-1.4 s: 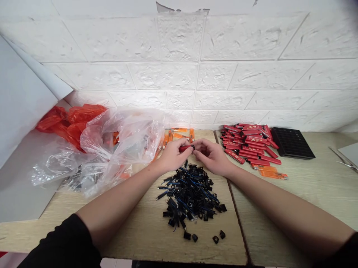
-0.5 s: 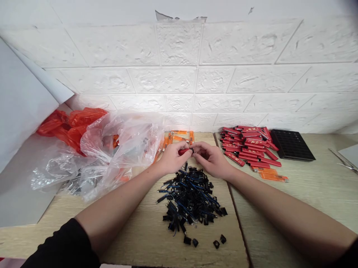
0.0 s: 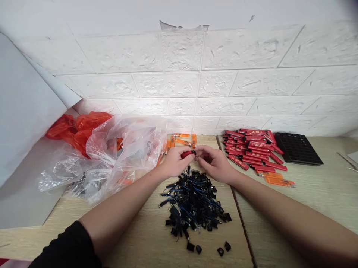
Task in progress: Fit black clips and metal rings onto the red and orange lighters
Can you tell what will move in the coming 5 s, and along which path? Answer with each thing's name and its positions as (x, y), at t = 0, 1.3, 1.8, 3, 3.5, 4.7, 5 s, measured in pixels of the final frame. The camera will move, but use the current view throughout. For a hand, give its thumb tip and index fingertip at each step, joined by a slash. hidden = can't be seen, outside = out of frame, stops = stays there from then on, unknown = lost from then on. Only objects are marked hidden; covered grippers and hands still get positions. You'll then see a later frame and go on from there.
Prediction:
right hand: (197, 159)/(192, 154) (196, 160)/(193, 157) (196, 161)/(193, 159) (196, 163)/(194, 160) (195, 163)/(193, 160) (196, 158)/(193, 158) (195, 158)/(195, 162)

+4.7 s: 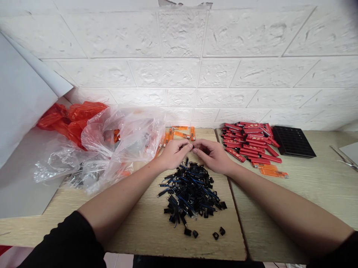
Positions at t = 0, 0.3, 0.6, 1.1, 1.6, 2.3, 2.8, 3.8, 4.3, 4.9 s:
left hand: (192, 145)/(188, 154) (192, 148)/(189, 155) (189, 151)/(183, 156) (188, 153)/(179, 156) (189, 151)/(181, 156) stops
right hand: (194, 150)/(191, 150) (193, 150)/(193, 154) (193, 153)/(193, 157) stops

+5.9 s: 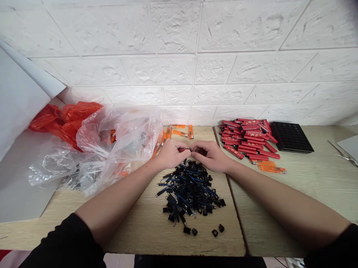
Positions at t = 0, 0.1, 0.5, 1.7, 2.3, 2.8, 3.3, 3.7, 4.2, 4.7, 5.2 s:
red lighter: (181, 150) (181, 150) (181, 149) (182, 150) (182, 148) (183, 140) (183, 142) (182, 147) stops
left hand: (187, 152)/(179, 156) (186, 152)/(179, 156) (186, 152)/(179, 157) (187, 153)/(178, 156) (189, 149)/(185, 154) (189, 140)/(188, 140) (188, 141)/(186, 145) (188, 147)/(186, 150) (188, 151)/(184, 150) (189, 150)/(183, 151) (188, 152)/(181, 151)
right hand: (192, 154)/(192, 157) (192, 155)/(191, 157) (192, 155)/(191, 157) (192, 154)/(191, 157) (194, 150)/(191, 152) (194, 149)/(194, 148) (194, 151)/(193, 150) (193, 153)/(191, 153) stops

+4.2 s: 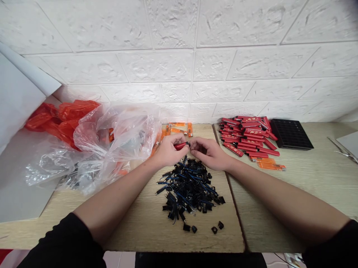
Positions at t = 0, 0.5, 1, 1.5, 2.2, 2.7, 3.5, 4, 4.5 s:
left hand: (187, 149)/(183, 149) (188, 148)/(182, 149) (187, 150)/(180, 149) (187, 150)/(180, 150) (189, 148)/(185, 150) (188, 142)/(183, 145) (191, 144)/(187, 145) (191, 148)/(190, 151) (191, 149)/(189, 152)
right hand: (192, 153)/(190, 152) (192, 154)/(190, 152) (192, 155)/(191, 153) (192, 153)/(190, 153) (193, 145)/(194, 150) (195, 150)/(197, 153) (193, 146)/(194, 148) stops

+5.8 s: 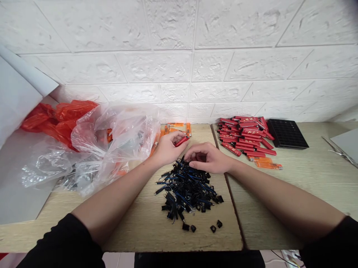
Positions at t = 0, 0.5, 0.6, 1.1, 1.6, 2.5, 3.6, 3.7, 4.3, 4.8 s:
red lighter: (182, 141) (182, 140) (182, 140) (182, 140) (184, 138) (194, 140) (192, 138) (192, 138) (195, 138) (197, 135)
left hand: (189, 143)/(188, 138) (189, 142)/(188, 138) (189, 142)/(188, 138) (190, 142)/(188, 139) (190, 140)/(190, 137) (195, 147)/(192, 150) (192, 143)/(190, 149) (192, 143)/(190, 150) (192, 144)/(191, 143) (189, 142)/(187, 141)
right hand: (189, 165)/(187, 163) (189, 158)/(190, 160) (190, 155)/(190, 156) (190, 164)/(186, 163) (192, 149)/(194, 153) (196, 137)/(195, 135) (201, 141)/(206, 122) (199, 140)/(203, 124) (198, 134)/(201, 133) (202, 130)/(206, 131)

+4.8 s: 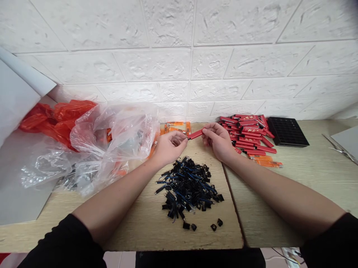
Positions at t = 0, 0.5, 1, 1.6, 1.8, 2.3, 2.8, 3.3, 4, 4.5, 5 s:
red lighter: (196, 134) (197, 134) (197, 135) (201, 125) (201, 123) (195, 123) (194, 125) (194, 125) (193, 126) (189, 130) (190, 130)
small black lighter part with wire: hidden hidden hidden (185, 138) (186, 137) (190, 141) (190, 144) (194, 144) (193, 145) (192, 146) (192, 148)
left hand: (189, 141)/(186, 140) (190, 140)/(189, 140) (187, 141)/(187, 142) (181, 140)/(180, 140) (183, 140)/(181, 140) (188, 142)/(187, 142) (187, 139)/(185, 140) (184, 148)/(183, 150) (184, 156)/(184, 156) (192, 150)/(191, 146) (192, 152)/(192, 151)
right hand: (202, 129)/(206, 130) (203, 129)/(207, 130) (203, 129)/(207, 130) (206, 128)/(212, 128) (204, 130)/(207, 130) (193, 144)/(194, 133) (193, 146)/(193, 135) (196, 145)/(195, 136) (196, 146)/(194, 137) (192, 149)/(191, 141) (193, 145)/(191, 141)

